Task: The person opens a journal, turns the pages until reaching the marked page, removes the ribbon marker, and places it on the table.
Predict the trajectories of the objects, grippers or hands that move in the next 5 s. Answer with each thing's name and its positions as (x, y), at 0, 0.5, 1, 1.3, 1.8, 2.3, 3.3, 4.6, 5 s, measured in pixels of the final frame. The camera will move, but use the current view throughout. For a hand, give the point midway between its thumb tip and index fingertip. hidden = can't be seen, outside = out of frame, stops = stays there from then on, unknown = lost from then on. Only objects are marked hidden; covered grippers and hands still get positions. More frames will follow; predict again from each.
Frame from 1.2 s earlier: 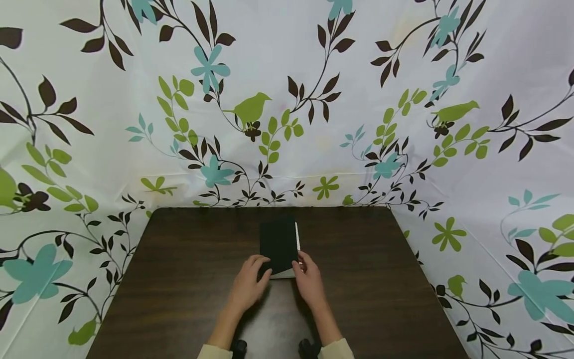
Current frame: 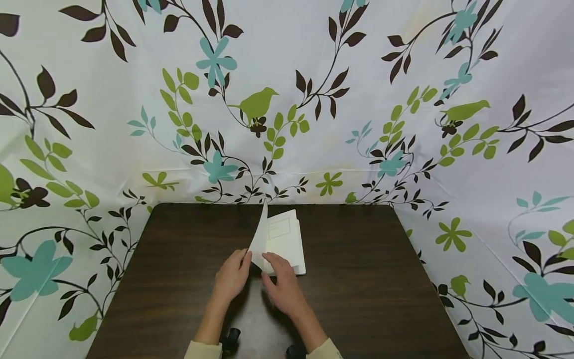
black journal with white pages: (276, 242) (271, 242) (266, 243) stops
left hand: (247, 255) (235, 257) (222, 252) (223, 258) (222, 259) (223, 259) (234, 263) stops
right hand: (258, 267) (293, 260) (293, 271) (293, 270) (283, 262) (259, 253) (246, 265) (277, 243) (249, 252)

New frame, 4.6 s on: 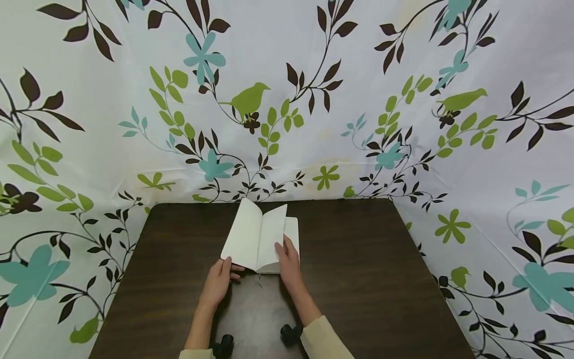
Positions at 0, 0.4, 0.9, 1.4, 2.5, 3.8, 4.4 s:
right hand: (274, 240) (246, 251) (233, 262) (234, 263) (277, 266) (291, 246) (265, 248)

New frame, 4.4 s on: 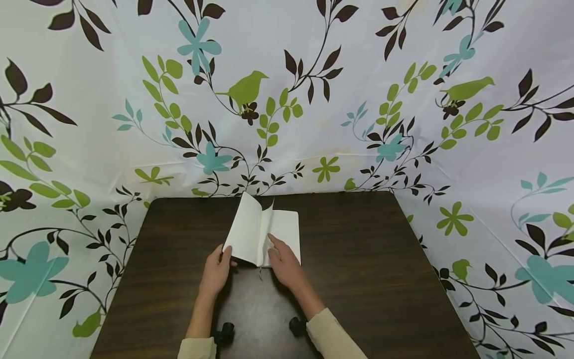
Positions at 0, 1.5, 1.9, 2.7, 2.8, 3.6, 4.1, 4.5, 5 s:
right hand: (265, 243) (252, 256) (267, 259) (277, 261) (277, 261) (287, 251) (284, 239) (269, 241) (253, 248)

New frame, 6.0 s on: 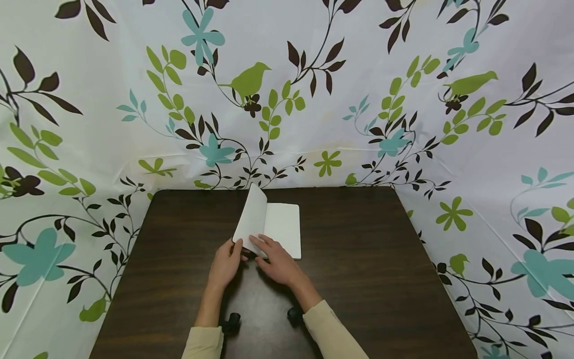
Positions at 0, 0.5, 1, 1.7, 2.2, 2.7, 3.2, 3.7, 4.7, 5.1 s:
right hand: (250, 250) (270, 251) (275, 252) (276, 253) (278, 251) (284, 240) (295, 223) (255, 236) (244, 250) (259, 243)

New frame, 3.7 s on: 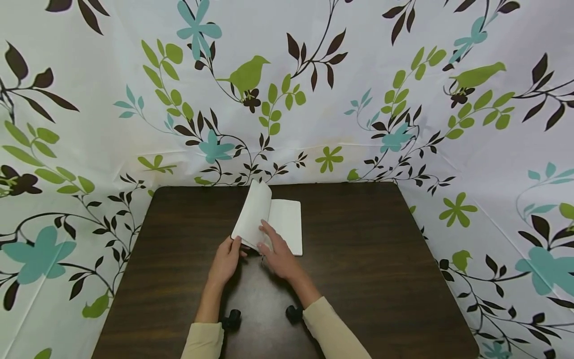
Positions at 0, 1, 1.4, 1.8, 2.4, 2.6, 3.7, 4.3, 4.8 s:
right hand: (256, 233) (244, 247) (260, 240) (281, 243) (283, 246) (284, 245) (259, 237) (247, 244) (251, 242)

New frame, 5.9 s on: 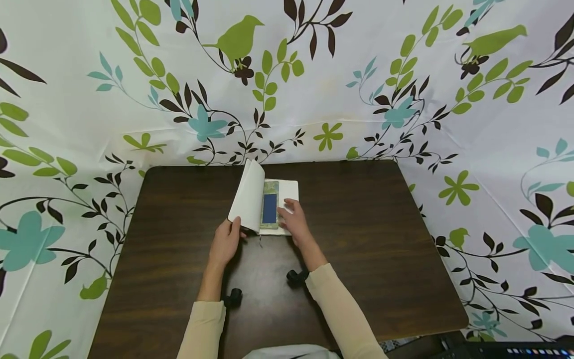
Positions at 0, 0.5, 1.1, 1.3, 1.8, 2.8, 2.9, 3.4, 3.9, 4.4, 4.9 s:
green and blue bookmark: (270, 204) (266, 205) (268, 204) (270, 204) (288, 201) (325, 204) stops
right hand: (278, 205) (269, 212) (270, 213) (273, 214) (292, 210) (332, 211) (333, 211) (315, 206) (278, 222) (274, 229) (277, 229)

